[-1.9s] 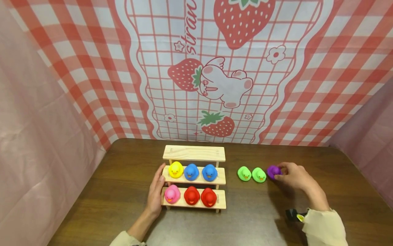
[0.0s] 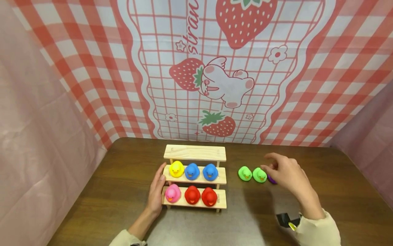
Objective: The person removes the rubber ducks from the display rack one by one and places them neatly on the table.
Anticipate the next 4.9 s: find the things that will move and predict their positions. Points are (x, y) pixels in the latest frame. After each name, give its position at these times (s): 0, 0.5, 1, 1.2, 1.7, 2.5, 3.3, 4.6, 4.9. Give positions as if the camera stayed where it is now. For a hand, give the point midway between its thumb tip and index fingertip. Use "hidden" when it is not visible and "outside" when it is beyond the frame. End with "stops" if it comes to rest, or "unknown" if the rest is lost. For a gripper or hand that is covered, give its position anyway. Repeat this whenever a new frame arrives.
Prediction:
blue rubber duck: (211, 172) (211, 172) (211, 172) (211, 172) (211, 172) (210, 172) (215, 169) (246, 171) (248, 176)
right hand: (264, 162) (244, 162) (226, 166) (220, 169) (213, 171) (212, 173) (218, 170) (247, 172) (250, 176)

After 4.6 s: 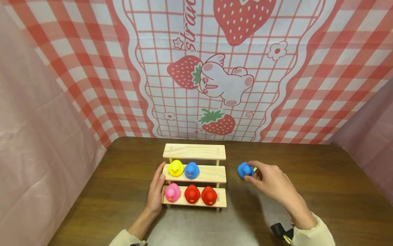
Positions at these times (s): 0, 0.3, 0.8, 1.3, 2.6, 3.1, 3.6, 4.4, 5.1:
blue rubber duck: (246, 170) (248, 175) (247, 181) (247, 185) stops
right hand: (247, 171) (250, 175) (250, 181) (249, 185) (250, 186) (250, 176) (236, 169) (211, 169) (196, 170)

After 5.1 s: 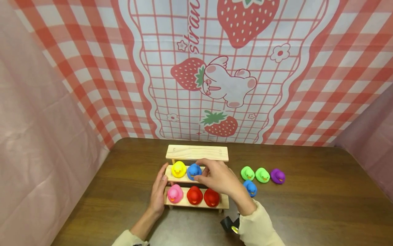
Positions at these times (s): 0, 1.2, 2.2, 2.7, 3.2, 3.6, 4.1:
blue rubber duck: (194, 172) (194, 172) (197, 169) (203, 168) (218, 166) (233, 166) (247, 169)
right hand: (198, 171) (195, 172) (197, 171) (205, 170) (221, 168) (235, 167) (249, 169)

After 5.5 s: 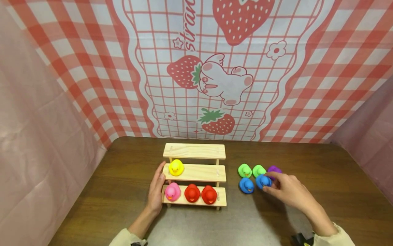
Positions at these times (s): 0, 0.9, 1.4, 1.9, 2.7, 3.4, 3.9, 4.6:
right hand: (265, 182) (265, 186) (265, 187) (267, 181) (238, 168) (212, 164) (195, 165) (182, 166)

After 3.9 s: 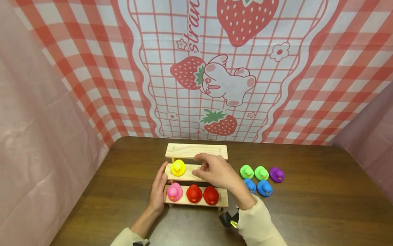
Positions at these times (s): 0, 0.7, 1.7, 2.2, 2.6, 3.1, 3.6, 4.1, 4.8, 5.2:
yellow rubber duck: (178, 168) (178, 168) (178, 168) (178, 168) (180, 167) (184, 168) (191, 168) (203, 168) (222, 167) (231, 166)
right hand: (197, 166) (184, 166) (181, 167) (181, 167) (183, 167) (186, 168) (194, 169) (205, 170) (225, 168) (233, 167)

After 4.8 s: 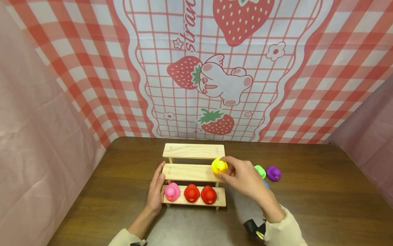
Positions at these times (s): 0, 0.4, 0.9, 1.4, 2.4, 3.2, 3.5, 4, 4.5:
yellow rubber duck: (219, 166) (228, 165) (240, 166) (251, 167) (272, 174) (279, 183) (280, 186) stops
right hand: (222, 167) (231, 167) (242, 167) (253, 168) (273, 175) (281, 184) (282, 186) stops

